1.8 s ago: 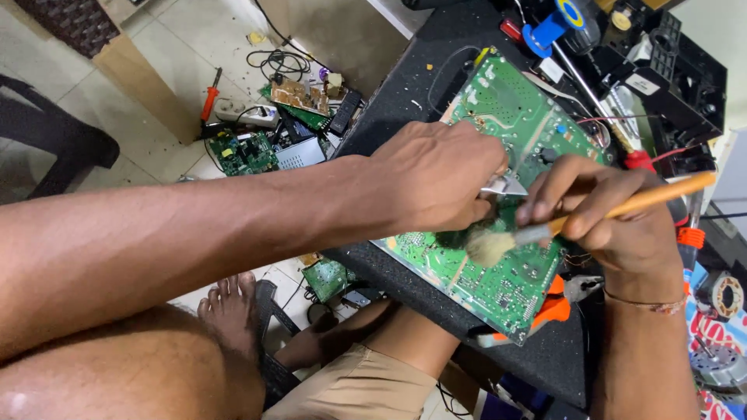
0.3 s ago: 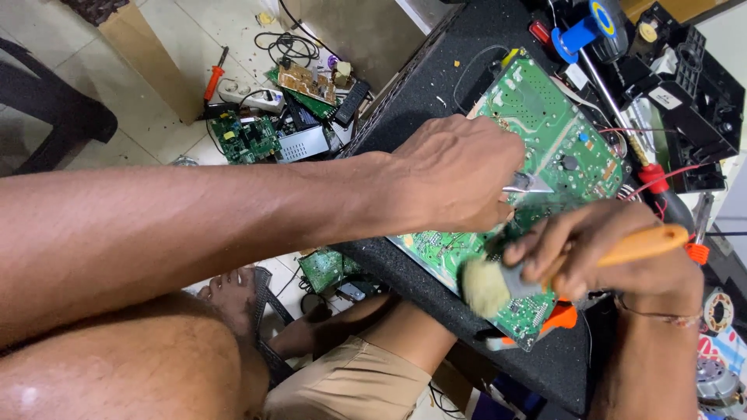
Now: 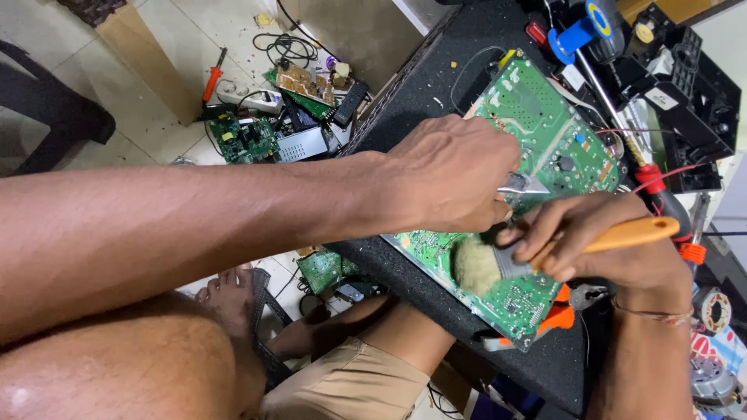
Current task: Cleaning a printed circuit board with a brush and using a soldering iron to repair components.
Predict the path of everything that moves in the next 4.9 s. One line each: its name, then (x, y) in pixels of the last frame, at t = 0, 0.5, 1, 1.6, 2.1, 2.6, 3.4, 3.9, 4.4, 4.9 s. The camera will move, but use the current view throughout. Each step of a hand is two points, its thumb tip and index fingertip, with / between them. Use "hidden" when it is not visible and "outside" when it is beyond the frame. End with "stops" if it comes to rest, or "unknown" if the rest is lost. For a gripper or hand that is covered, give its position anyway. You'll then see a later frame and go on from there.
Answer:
paintbrush with orange handle: (565, 246) (622, 195) (602, 190) (598, 199) (599, 198) (584, 200) (597, 227) (583, 199) (590, 185) (595, 176)
red utility knife: (514, 184) (501, 180) (449, 242) (414, 263) (396, 257) (389, 230) (372, 215) (366, 213) (417, 170) (307, 165)
left hand: (493, 205)/(472, 189) (466, 191)/(450, 198) (413, 251)/(438, 247) (387, 273)/(454, 257) (396, 271)/(459, 257) (399, 255)/(452, 258) (402, 245)/(440, 250) (397, 248)/(438, 249) (477, 214)/(385, 200) (471, 214)/(446, 211)
right hand: (562, 271)/(557, 271) (622, 205)/(619, 194) (587, 196)/(579, 190) (594, 208)/(585, 200) (593, 214)/(586, 200) (551, 223)/(545, 200) (546, 273)/(538, 235) (531, 231)/(524, 200) (540, 206)/(534, 175) (544, 185)/(540, 167)

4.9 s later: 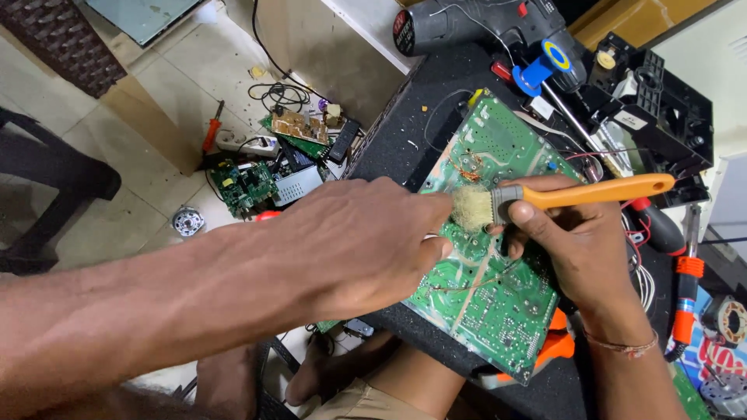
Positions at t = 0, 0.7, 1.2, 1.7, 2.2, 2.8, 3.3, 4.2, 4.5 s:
red utility knife: (271, 216) (349, 166) (337, 168) stops
left hand: (432, 249)/(411, 246) (462, 254)/(450, 248) (452, 237)/(452, 236) (461, 238)/(473, 228) (459, 242)/(451, 236) (463, 238)/(459, 231) (458, 247)/(446, 242) (463, 237)/(460, 230) (465, 237)/(462, 230)

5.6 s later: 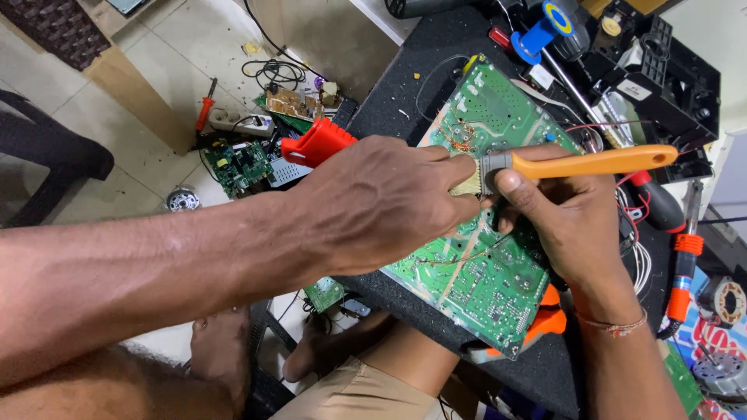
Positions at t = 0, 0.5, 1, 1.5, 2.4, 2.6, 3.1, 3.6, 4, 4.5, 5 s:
left hand: (457, 217)/(465, 202) (457, 219)/(458, 207) (450, 232)/(446, 219) (453, 222)/(458, 208) (445, 231)/(435, 219) (451, 225)/(447, 212) (451, 227)/(445, 217) (446, 231)/(440, 218) (453, 221)/(448, 210) (452, 225)/(438, 215) (448, 212)/(432, 210)

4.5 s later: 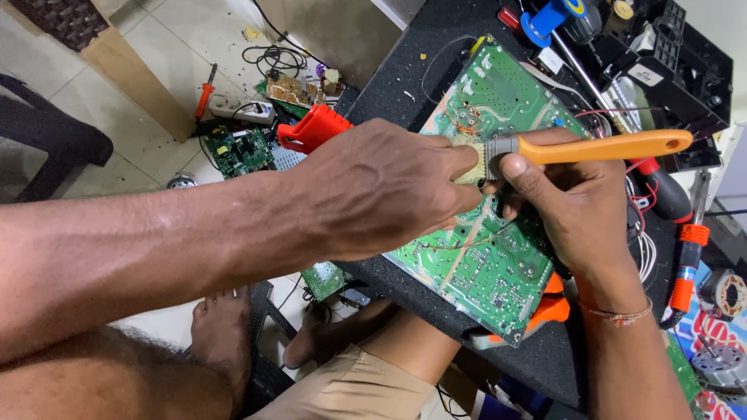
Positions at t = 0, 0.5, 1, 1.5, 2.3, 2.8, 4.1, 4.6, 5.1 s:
left hand: (456, 214)/(441, 204) (452, 200)/(435, 198) (455, 211)/(433, 207) (461, 205)/(457, 191) (458, 202)/(447, 200) (456, 211)/(441, 207) (461, 207)/(448, 197) (450, 217)/(434, 206) (454, 209)/(439, 205)

